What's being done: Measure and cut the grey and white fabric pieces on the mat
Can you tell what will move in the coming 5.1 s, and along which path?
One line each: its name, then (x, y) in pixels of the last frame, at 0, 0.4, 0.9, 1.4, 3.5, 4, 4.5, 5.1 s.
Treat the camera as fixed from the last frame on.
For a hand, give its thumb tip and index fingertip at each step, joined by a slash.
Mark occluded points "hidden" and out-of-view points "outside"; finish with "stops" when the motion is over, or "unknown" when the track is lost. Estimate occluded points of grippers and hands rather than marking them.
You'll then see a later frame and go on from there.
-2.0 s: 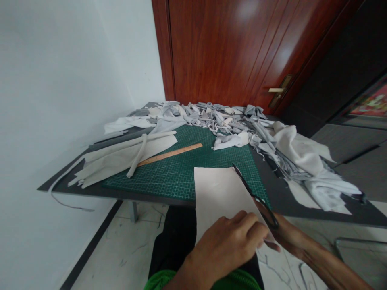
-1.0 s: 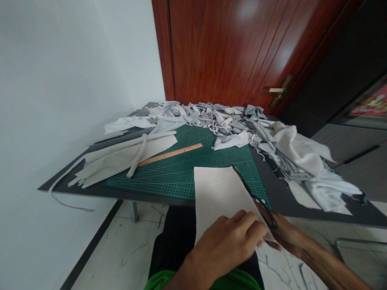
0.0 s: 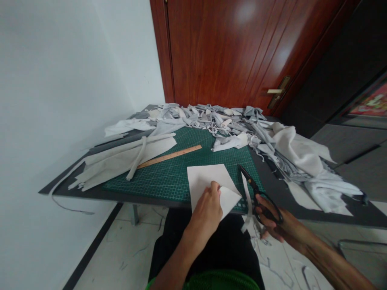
rectangular white fabric piece: (212, 187) (206, 173) (213, 181) (213, 180) (207, 182) (207, 183) (211, 181) (204, 184)
black scissors: (254, 187) (266, 163) (261, 154) (242, 142) (267, 155) stops
narrow white fabric strip: (249, 202) (249, 202) (259, 201) (260, 180) (262, 174) stops
light grey fabric scrap: (232, 143) (232, 143) (232, 143) (232, 143) (273, 113) (257, 134) stops
small pink tailor's chalk: (212, 150) (212, 150) (212, 150) (212, 150) (212, 150) (227, 144) stops
left hand: (217, 193)/(222, 193) (211, 167)/(212, 168) (206, 170)/(208, 176) (197, 160)/(197, 162) (190, 175)/(191, 166) (198, 181)/(202, 172) (205, 189)/(213, 179) (203, 194)/(205, 181)
right hand: (257, 197)/(256, 214) (262, 179)/(261, 193) (252, 171)/(249, 183) (237, 154)/(242, 158) (264, 123)/(273, 114) (228, 144)/(225, 143) (226, 147)/(225, 146) (222, 148)/(221, 148)

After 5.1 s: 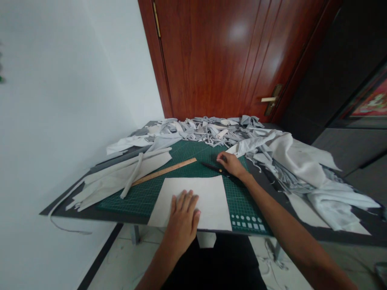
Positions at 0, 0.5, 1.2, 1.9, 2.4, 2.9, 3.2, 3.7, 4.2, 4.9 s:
rectangular white fabric piece: (193, 201) (196, 191) stops
wooden ruler: (165, 171) (165, 171) (168, 169) (170, 166) (222, 196) (221, 199) (222, 199) (223, 199) stops
small pink tailor's chalk: (219, 158) (212, 162) (220, 157) stops
left hand: (196, 211)/(199, 197) (200, 200)/(203, 189) (157, 174)/(156, 173) (173, 171)/(171, 169) (222, 188)/(220, 200) (219, 189)/(217, 189) (216, 191)/(221, 179) (220, 196)/(223, 180) (223, 203)/(229, 188) (224, 206)/(228, 189)
right hand: (217, 160)/(216, 161) (210, 164)/(210, 165) (217, 159)/(218, 159) (219, 156)/(219, 157) stops

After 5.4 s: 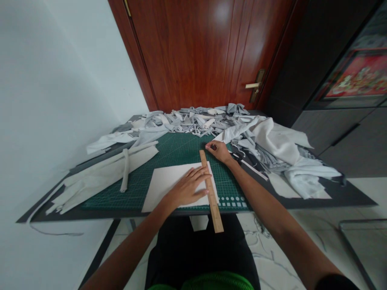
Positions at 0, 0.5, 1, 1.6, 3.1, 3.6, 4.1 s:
rectangular white fabric piece: (180, 186) (176, 177) stops
wooden ruler: (210, 188) (203, 173) stops
small pink tailor's chalk: (207, 147) (207, 147) (199, 153) (198, 154) (200, 160) (204, 170) (209, 182)
left hand: (208, 192)/(213, 178) (201, 175)/(205, 166) (201, 176)/(202, 162) stops
right hand: (206, 147)/(205, 147) (206, 148)/(205, 148) (201, 151)/(200, 152) (200, 152)/(199, 153) (198, 159)/(205, 155) (202, 168)/(207, 167) (210, 180)/(212, 180)

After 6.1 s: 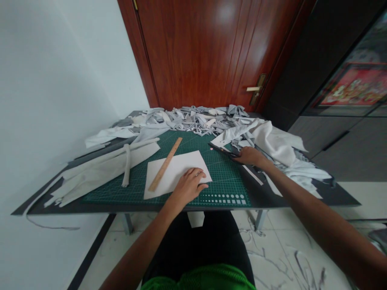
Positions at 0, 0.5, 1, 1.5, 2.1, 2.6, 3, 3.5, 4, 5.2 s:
rectangular white fabric piece: (177, 173) (176, 174) (176, 174) (182, 180) (185, 182) stops
black scissors: (229, 153) (242, 192) (240, 211) (232, 215) (231, 209) (228, 208) stops
left hand: (206, 185)/(207, 180) (204, 181)/(206, 183) (207, 181)/(208, 183) (214, 189)/(213, 191) (219, 193)/(218, 195) stops
right hand: (233, 157)/(240, 159) (244, 227)/(248, 236) (250, 248)/(242, 254) (240, 250)/(235, 265) (237, 231)/(232, 254) (235, 229)/(234, 256) (234, 230)/(235, 255) (233, 231)/(235, 260) (232, 232)/(232, 256) (231, 230)/(237, 259)

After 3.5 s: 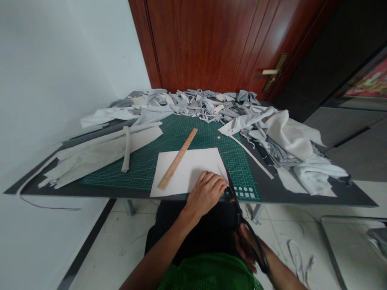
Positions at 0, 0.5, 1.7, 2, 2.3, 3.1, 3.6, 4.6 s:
left hand: (226, 186)/(224, 188) (226, 186)/(224, 188) (226, 186)/(224, 188) (226, 186)/(224, 188) (227, 186)/(224, 188) (226, 186)/(225, 188) (229, 190)/(228, 193) (232, 191)/(231, 194)
right hand: (240, 225)/(238, 251) (238, 225)/(235, 247) (238, 225)/(241, 252) (239, 225)/(243, 254) (238, 224)/(244, 254) (242, 218)/(239, 244) (237, 206)/(235, 230) (234, 208)/(235, 230)

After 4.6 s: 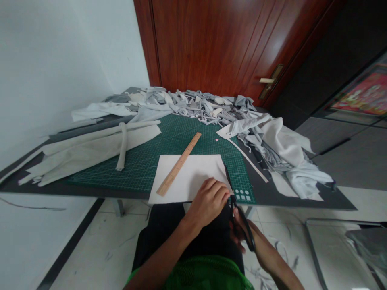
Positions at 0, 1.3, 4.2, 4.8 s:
right hand: (232, 210)/(231, 233) (234, 209)/(235, 231) (234, 213)/(241, 238) (234, 213)/(242, 238)

